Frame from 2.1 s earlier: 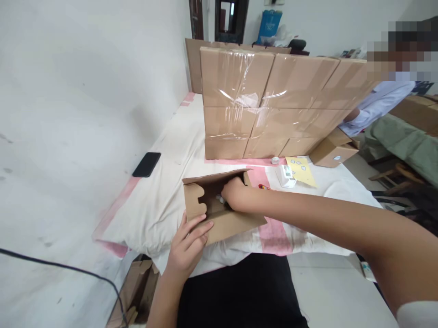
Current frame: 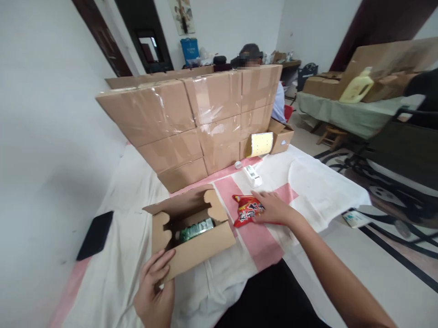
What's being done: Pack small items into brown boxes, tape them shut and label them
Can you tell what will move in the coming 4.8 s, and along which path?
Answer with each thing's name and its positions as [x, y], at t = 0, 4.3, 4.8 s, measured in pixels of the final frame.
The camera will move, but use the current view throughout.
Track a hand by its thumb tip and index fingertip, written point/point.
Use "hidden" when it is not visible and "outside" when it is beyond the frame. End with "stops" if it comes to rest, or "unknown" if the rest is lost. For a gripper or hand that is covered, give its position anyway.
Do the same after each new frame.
brown cardboard box: [192, 232] [202, 214] [214, 212]
right hand: [253, 217]/[251, 194] [226, 209]/[234, 184] [228, 198]/[226, 202]

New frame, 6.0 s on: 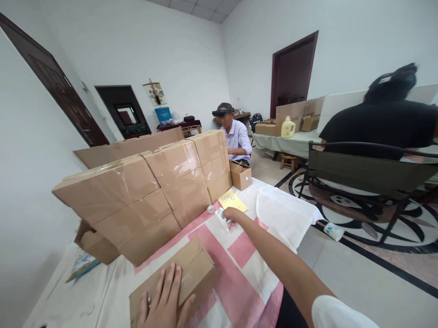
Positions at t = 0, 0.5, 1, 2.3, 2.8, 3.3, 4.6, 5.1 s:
brown cardboard box: [174, 284] [175, 285] [175, 285] hidden [178, 289] [182, 289] [186, 282] [188, 282]
right hand: [218, 213]/[221, 215] [224, 214]/[227, 219] [229, 215]/[229, 221] [229, 222]/[231, 228] [231, 226]/[238, 224] [237, 216]/[238, 218] [230, 224]/[225, 220] [234, 221]/[238, 225]

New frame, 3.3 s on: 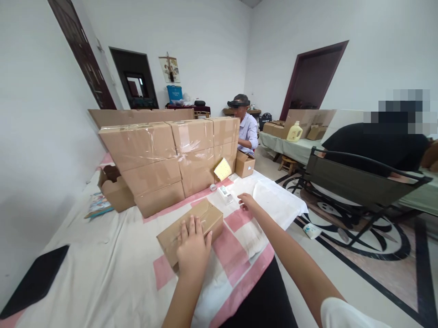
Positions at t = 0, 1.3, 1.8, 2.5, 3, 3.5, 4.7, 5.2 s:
brown cardboard box: [191, 232] [194, 229] [196, 229] [195, 228] [192, 229] [194, 231] [200, 242] [202, 242]
strip of clear tape: hidden hidden hidden hidden [230, 201] [233, 208] [197, 214] [204, 218]
left hand: [205, 230]/[197, 219] [207, 232]/[197, 217] [206, 231]/[198, 216] [205, 232]/[198, 215] [205, 231]/[197, 217] [207, 232]/[199, 219] [222, 240]/[210, 227] [223, 240]/[210, 228]
right hand: [237, 195]/[237, 197] [230, 200]/[226, 197] [234, 199]/[236, 202] [231, 203]/[234, 205] [227, 202]/[234, 204] [228, 197]/[228, 198] [197, 219]/[207, 217] [206, 218]/[219, 210]

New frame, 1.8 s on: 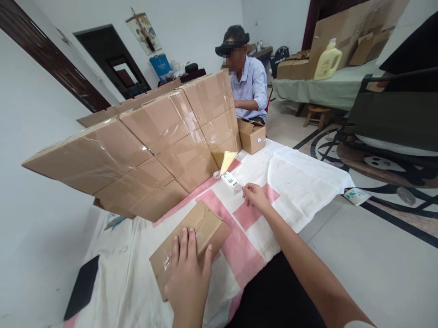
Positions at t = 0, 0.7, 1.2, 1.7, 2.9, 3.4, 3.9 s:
brown cardboard box: [190, 246] [189, 246] [187, 246] [188, 249] [197, 263] [198, 263] [215, 249]
strip of clear tape: hidden hidden [238, 190] [242, 200] [189, 227] [201, 227] [229, 224]
left hand: [204, 246]/[192, 228] [203, 246]/[191, 227] [204, 246]/[191, 229] [204, 249]/[193, 231] [222, 262]/[207, 241] [222, 263]/[208, 243] [228, 286]/[226, 249]
right hand: [241, 189]/[245, 192] [240, 192]/[243, 196] [235, 192]/[243, 193] [233, 188]/[234, 188] [190, 233]/[201, 230] [202, 229]/[219, 213] [242, 251]/[224, 203]

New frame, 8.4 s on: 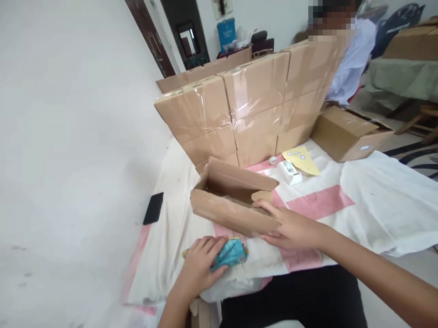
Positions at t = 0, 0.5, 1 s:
brown cardboard box: [233, 199] [248, 179] [227, 240]
blue snack packet: [226, 253] [185, 281] [240, 228]
left hand: [225, 266]/[228, 239] [189, 298]/[186, 268] [229, 245]/[225, 225]
right hand: [264, 236]/[250, 213] [277, 226]/[261, 199] [267, 260]/[250, 248]

